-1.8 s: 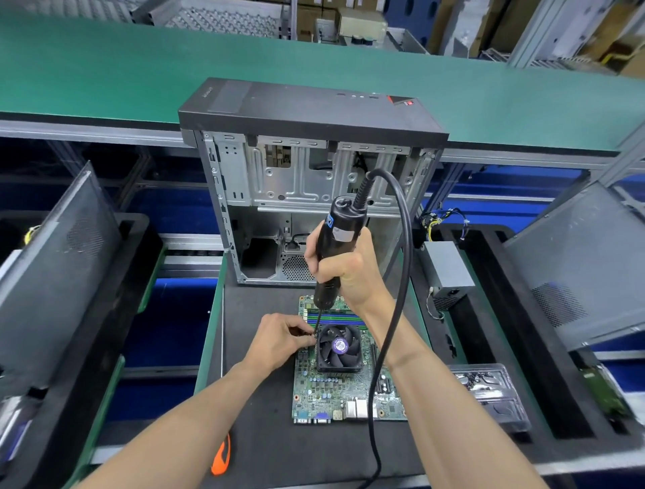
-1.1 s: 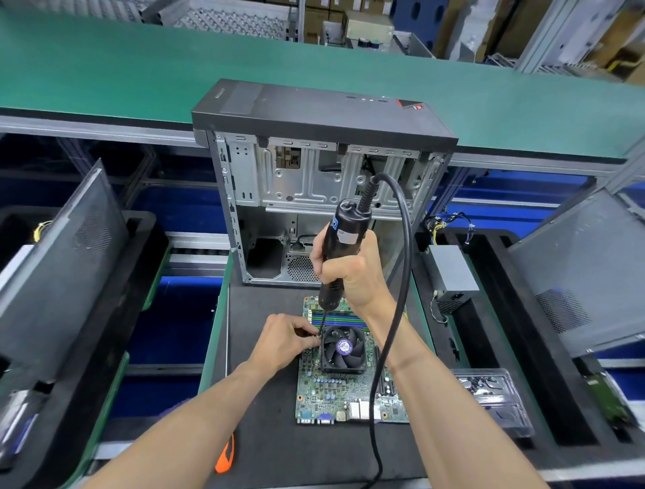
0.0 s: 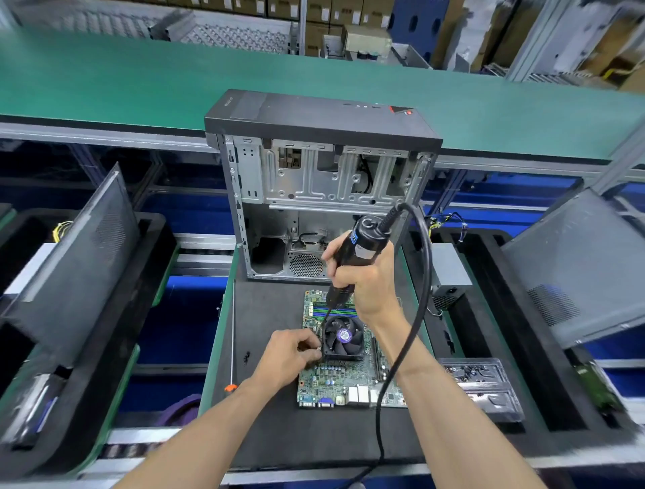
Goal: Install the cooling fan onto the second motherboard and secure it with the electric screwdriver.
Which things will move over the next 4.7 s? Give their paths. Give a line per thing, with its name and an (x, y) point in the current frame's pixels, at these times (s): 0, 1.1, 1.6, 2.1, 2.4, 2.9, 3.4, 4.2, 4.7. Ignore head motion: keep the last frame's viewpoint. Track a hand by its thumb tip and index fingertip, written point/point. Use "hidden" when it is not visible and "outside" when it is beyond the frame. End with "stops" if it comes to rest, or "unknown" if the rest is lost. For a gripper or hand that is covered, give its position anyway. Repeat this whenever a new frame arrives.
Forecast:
black electric screwdriver: (355, 260) (337, 280) (330, 274) (338, 270) (414, 240) (425, 251) (405, 254) (400, 248) (408, 247)
left hand: (319, 355)/(318, 352) (318, 356)/(316, 356) (317, 355)/(316, 355) (315, 353)/(317, 355) (339, 325)/(344, 312) (374, 345)/(372, 328) (373, 346)/(366, 329) (373, 343)/(368, 317) (373, 343)/(365, 312)
right hand: (335, 282)/(326, 260) (323, 308)/(308, 288) (313, 298)/(299, 286) (321, 292)/(304, 268) (387, 259)/(382, 235) (404, 266)/(400, 245) (391, 275)/(378, 256) (385, 268)/(379, 250) (389, 265)/(384, 247)

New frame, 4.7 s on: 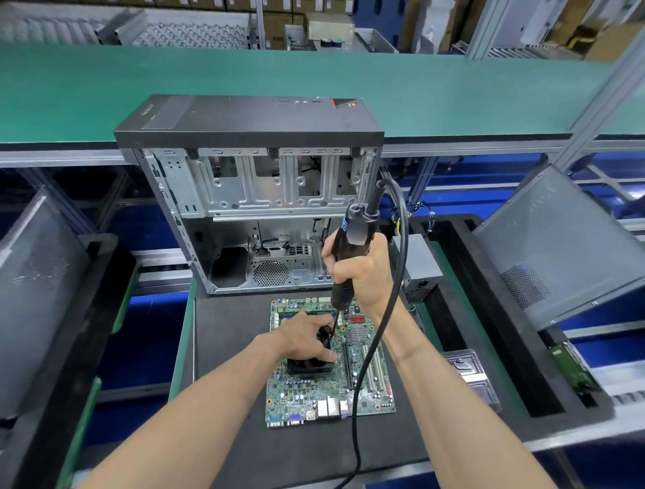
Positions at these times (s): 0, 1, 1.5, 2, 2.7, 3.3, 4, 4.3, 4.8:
black electric screwdriver: (351, 255) (332, 264) (255, 394) (243, 424) (233, 436) (252, 428) (230, 436) (231, 437) (230, 431)
left hand: (339, 352)/(331, 318) (325, 326)/(322, 315) unknown
right hand: (333, 276)/(324, 258) (316, 288)/(302, 273) (264, 404)/(241, 401) (277, 424)/(236, 413) (298, 381)/(296, 316) (298, 374)/(297, 321) (300, 373)/(297, 327) stops

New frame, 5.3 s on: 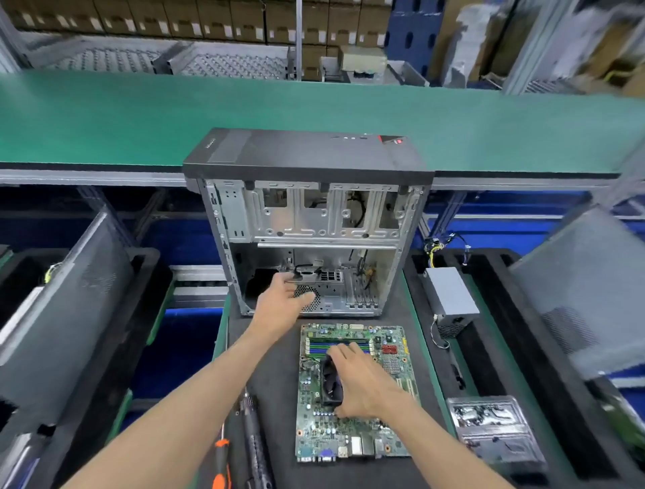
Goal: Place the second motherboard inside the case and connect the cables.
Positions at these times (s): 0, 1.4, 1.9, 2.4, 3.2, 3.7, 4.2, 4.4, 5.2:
green motherboard with cooling fan: (356, 389) (356, 370) (386, 371) (395, 371) (370, 326) (368, 321) (372, 314) stops
open computer case: (309, 228) (334, 244) (360, 264) (357, 302) stops
left hand: (313, 290)/(292, 272) (336, 211)/(341, 217) (362, 214)/(363, 224) (348, 256)/(349, 260) (322, 271)/(327, 276) (309, 290)/(315, 294) (302, 340)/(314, 330) (306, 356)/(318, 341) (310, 344)/(307, 335)
right hand: (337, 409)/(332, 357) (337, 382)/(323, 333) (356, 388)/(354, 331) (368, 374)/(351, 310) (346, 332)/(336, 280) (348, 325)/(338, 271) (359, 316)/(347, 269) (361, 314)/(351, 270) (361, 317)/(353, 273)

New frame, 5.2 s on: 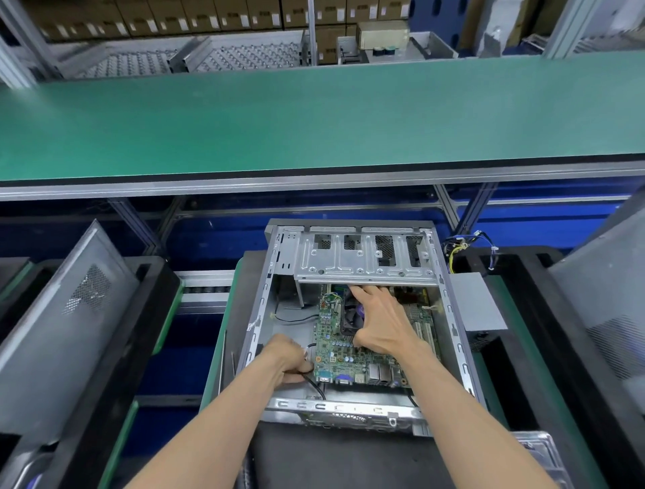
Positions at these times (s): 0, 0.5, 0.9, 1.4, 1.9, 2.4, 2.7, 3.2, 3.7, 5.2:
black cable with white tag: (311, 381) (304, 378) (312, 370) (313, 371) (323, 365) (325, 367) (321, 366) (319, 364) (319, 373) (317, 386)
left hand: (306, 367)/(303, 356) (299, 350)/(304, 355) (328, 333)/(333, 327) (335, 333)/(330, 332) (328, 329)/(340, 331) (332, 331)/(342, 333) (337, 333)/(344, 337) (343, 337)/(348, 338) (347, 346)/(351, 349) (331, 369)/(327, 369)
right hand: (361, 338)/(353, 286) (361, 337)/(350, 286) (356, 340)/(346, 288) (356, 342)/(344, 290) (353, 343)/(344, 288) (353, 341)/(344, 287) (353, 339)/(345, 286) (352, 340)/(344, 286) (346, 345)/(344, 286) (356, 340)/(346, 287)

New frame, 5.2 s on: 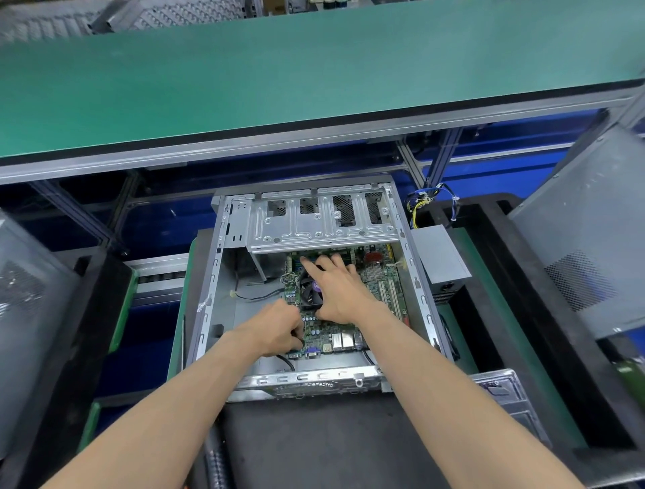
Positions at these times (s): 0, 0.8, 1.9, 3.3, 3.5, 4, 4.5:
black cable with white tag: (284, 359) (285, 355) (285, 357) (275, 341) stops
thin black case cable: (258, 297) (258, 297) (258, 297) (259, 275) (244, 267) (243, 263) (256, 279)
left hand: (298, 340)/(294, 340) (303, 341)/(302, 337) (305, 340)/(304, 337) (257, 268)/(266, 275) (242, 258)/(241, 271) (241, 263)/(259, 276) (258, 289)/(264, 288)

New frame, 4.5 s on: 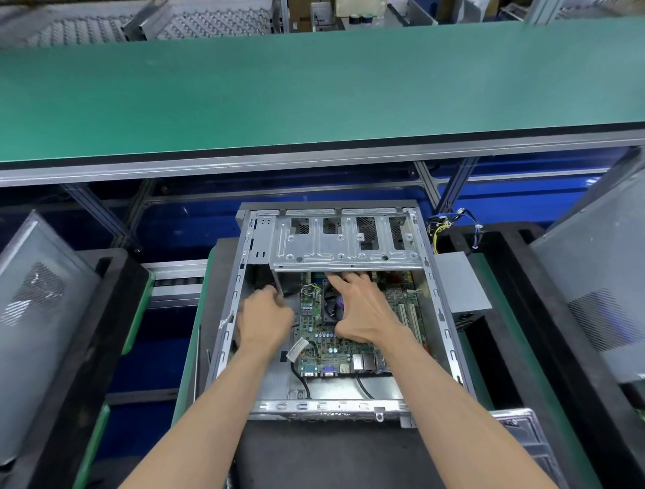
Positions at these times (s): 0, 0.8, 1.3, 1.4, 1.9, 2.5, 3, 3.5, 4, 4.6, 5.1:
thin black case cable: (276, 297) (281, 296) (254, 299) (254, 299) (270, 309) (290, 321) (297, 310) (284, 248) (268, 257) (253, 266) (253, 266)
black cable with yellow connector: hidden hidden (289, 363) (289, 363) (289, 363) (289, 363) (289, 363) (289, 363) (289, 363) (292, 356) (273, 362)
left hand: (278, 307)/(283, 306) (257, 285)/(265, 292) (280, 320)/(273, 315) (276, 328)/(270, 323) (257, 331)/(260, 306) (263, 317)/(283, 305) (260, 312)/(277, 314) (266, 198)/(267, 193) (254, 256)/(275, 228) (285, 312)/(293, 308) (285, 315)/(276, 316)

